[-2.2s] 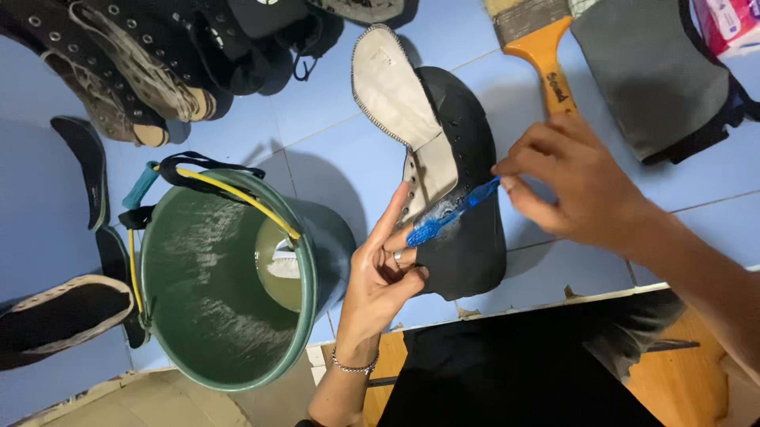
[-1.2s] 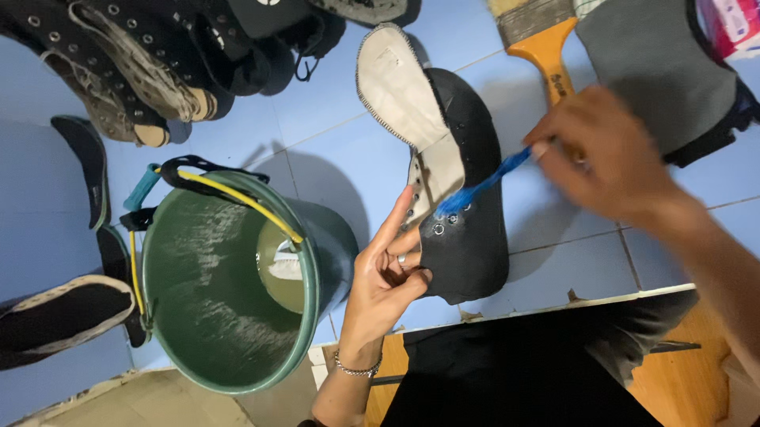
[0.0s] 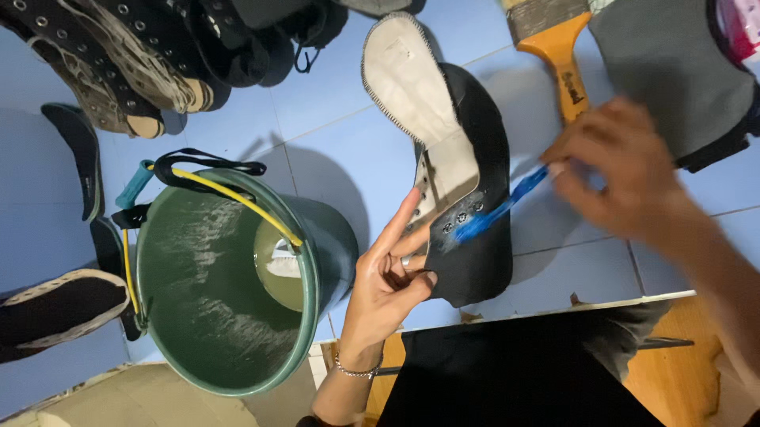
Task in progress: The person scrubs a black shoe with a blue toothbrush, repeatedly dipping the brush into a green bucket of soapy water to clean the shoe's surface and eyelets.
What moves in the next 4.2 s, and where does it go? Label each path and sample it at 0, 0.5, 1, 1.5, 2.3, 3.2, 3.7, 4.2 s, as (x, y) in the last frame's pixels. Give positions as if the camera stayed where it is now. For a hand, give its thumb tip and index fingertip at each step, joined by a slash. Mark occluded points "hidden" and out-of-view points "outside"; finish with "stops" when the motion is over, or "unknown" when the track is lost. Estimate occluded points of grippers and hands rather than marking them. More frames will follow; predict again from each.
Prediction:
blue toothbrush: (513, 198) (493, 228) (493, 216) (507, 189) (490, 186) (496, 196) (486, 216) (484, 236)
left hand: (434, 279)/(418, 198) (433, 275)/(405, 198) (422, 277)/(393, 204) (417, 279)/(398, 211) (427, 289)/(406, 212) (419, 290)/(397, 215) stops
right hand: (554, 173)/(553, 166) (528, 212)/(522, 206) (520, 195)/(517, 194) (539, 165)/(539, 159) (535, 173)/(527, 171) (532, 183)/(524, 175) (525, 205)/(509, 194) (515, 225)/(503, 219)

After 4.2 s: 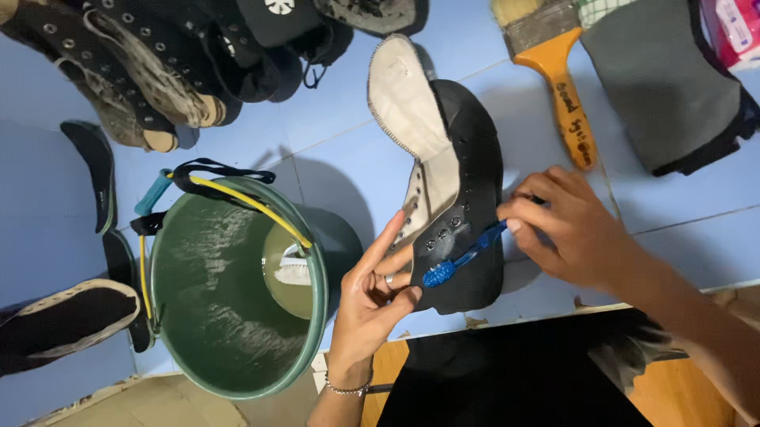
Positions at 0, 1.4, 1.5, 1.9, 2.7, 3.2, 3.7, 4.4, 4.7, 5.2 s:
blue toothbrush: (484, 240) (410, 146) (312, 187) (217, 262) hidden hidden (303, 306) (286, 307) (274, 302) (251, 292)
black high-top shoe with white tongue pulled out: (455, 199) (443, 170) stops
green bucket with yellow handle: (247, 285) (247, 285) (247, 285) (246, 285) (291, 275) (276, 276) (288, 277) (269, 280) stops
left hand: (421, 290)/(402, 220) outside/(360, 409) unknown
right hand: (514, 228)/(503, 223) (469, 193)/(449, 149) (395, 210)/(359, 172) (247, 251)/(270, 259) (350, 294)/(316, 300) (294, 266)/(277, 272) (325, 282)/(300, 280) (327, 302)/(313, 297) (357, 271)/(341, 285) (293, 248)/(306, 247)

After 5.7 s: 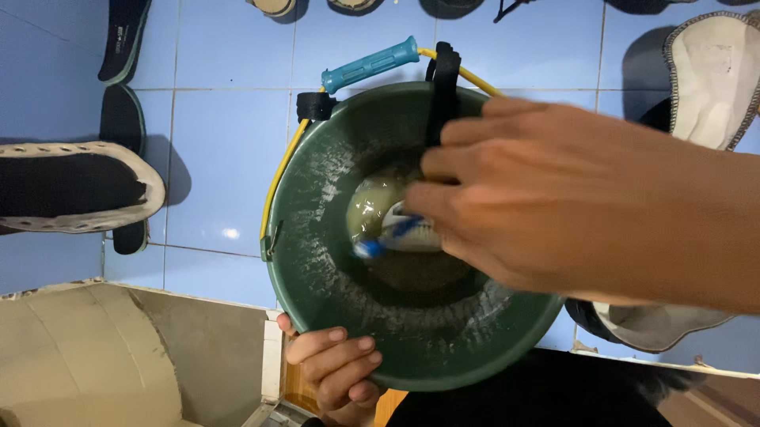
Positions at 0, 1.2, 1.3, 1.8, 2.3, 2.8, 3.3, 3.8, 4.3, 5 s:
blue toothbrush: (404, 225) (575, 239) (610, 243) (709, 217) (703, 224) (675, 279) (681, 250) (662, 267) (656, 270) (663, 272)
black high-top shoe with white tongue pulled out: (698, 125) (698, 125) (698, 125) (698, 125) (714, 238) (710, 232) (696, 232) (682, 229) (750, 235) (745, 234)
green bucket with yellow handle: (418, 235) (401, 235) stops
left hand: (354, 393)/(378, 366) outside outside (711, 353)/(645, 342) (586, 311)/(548, 331) (570, 315)/(539, 334) (562, 306)/(526, 325) (551, 304)/(523, 326) (613, 339)/(582, 329) (618, 340)/(553, 315)
right hand: (436, 248)/(445, 225) (680, 242)/(640, 221) (730, 240)/(673, 225) outside/(734, 235) outside/(739, 228) (698, 266)/(712, 242) (699, 252)/(717, 227) (689, 248)/(713, 228) (674, 252)/(707, 236) (695, 254)/(717, 239)

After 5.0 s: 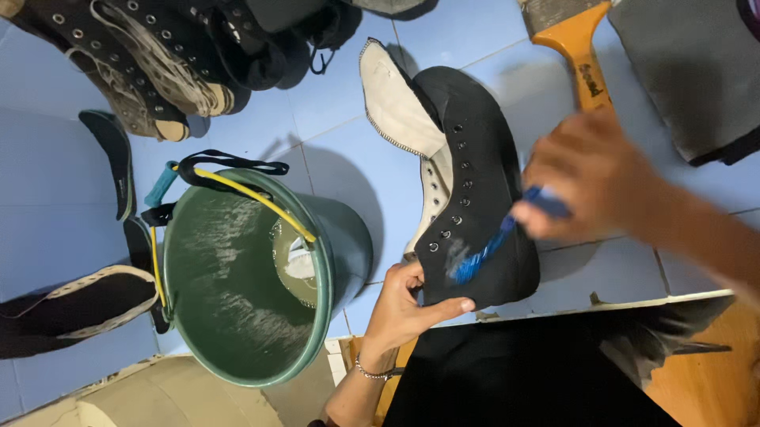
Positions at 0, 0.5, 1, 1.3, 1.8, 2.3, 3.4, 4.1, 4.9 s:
blue toothbrush: (505, 228) (503, 198) (481, 213) (479, 227) (486, 232) (507, 215) (494, 234) (509, 208) (500, 247)
left hand: (474, 303)/(410, 297) (470, 304)/(418, 297) (475, 309)/(417, 303) (476, 309)/(407, 301) (476, 308)/(417, 311) (478, 305)/(445, 313) (469, 304)/(442, 306) (472, 303)/(432, 309) (470, 304)/(450, 301)
right hand: (522, 202)/(543, 181) (521, 181)/(541, 158) (494, 191)/(516, 169) (492, 205)/(515, 183) (499, 211)/(520, 190) (517, 205)/(532, 181) (509, 214)/(529, 190) (527, 205)/(551, 182) (524, 225)/(544, 208)

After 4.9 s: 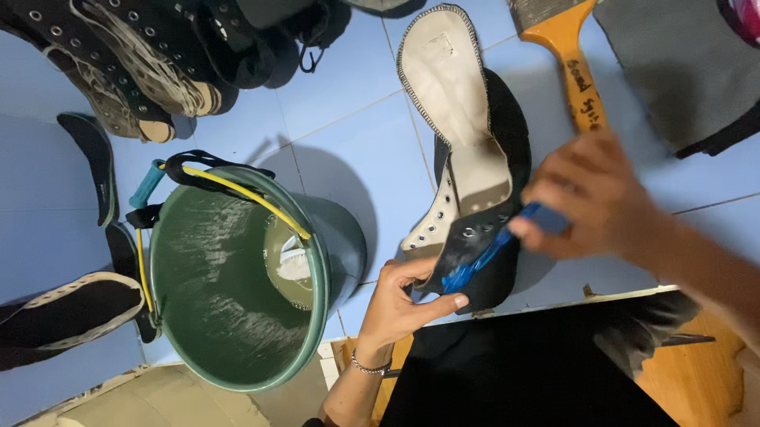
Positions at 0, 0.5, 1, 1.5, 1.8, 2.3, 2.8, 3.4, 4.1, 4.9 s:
blue toothbrush: (499, 241) (497, 234) (505, 209) (492, 243) (497, 243) (494, 232) (504, 193) (501, 187) (473, 230) (517, 205)
left hand: (470, 298)/(449, 296) (463, 306)/(454, 270) (452, 295)/(413, 304) (454, 294)/(428, 306) (449, 297)/(409, 308) (424, 278)/(401, 304) (415, 276)/(401, 302) (414, 275)/(419, 299) (450, 293)/(427, 301) (418, 260)/(400, 289)
right hand: (522, 218)/(542, 201) (510, 225)/(529, 199) (517, 208)/(543, 184) (511, 224)/(533, 201) (515, 223)/(531, 198) (510, 219)/(531, 191) (515, 198)/(540, 173) (514, 194)/(540, 168) (493, 220)/(523, 198) (532, 207)/(566, 178)

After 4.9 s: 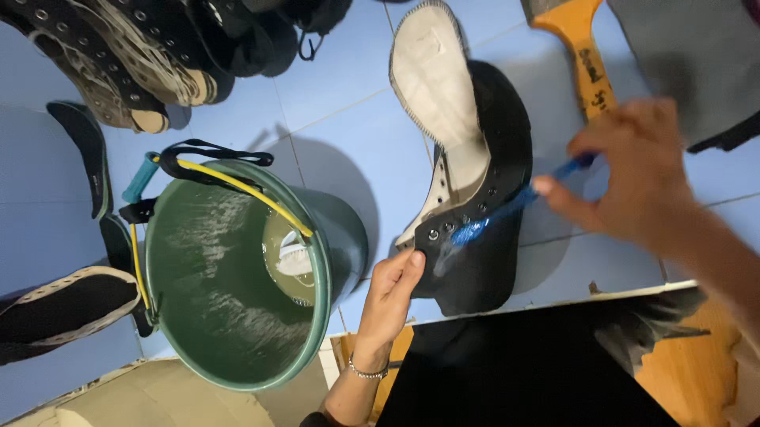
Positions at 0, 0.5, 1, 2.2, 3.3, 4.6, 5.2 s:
blue toothbrush: (518, 202) (495, 229) (483, 245) (501, 246) (519, 188) (530, 193) (540, 194)
left hand: (417, 258)/(399, 287) (404, 262)/(431, 265) (407, 266)/(394, 296) (404, 265)/(405, 294) (409, 263)/(392, 294) (411, 261)/(392, 294) (421, 270)/(440, 265)
right hand: (533, 203)/(568, 174) (518, 208)/(539, 176) (498, 230)/(522, 202) (517, 230)/(530, 206) (530, 202)/(552, 176) (546, 196)/(568, 169) (564, 190)/(574, 171)

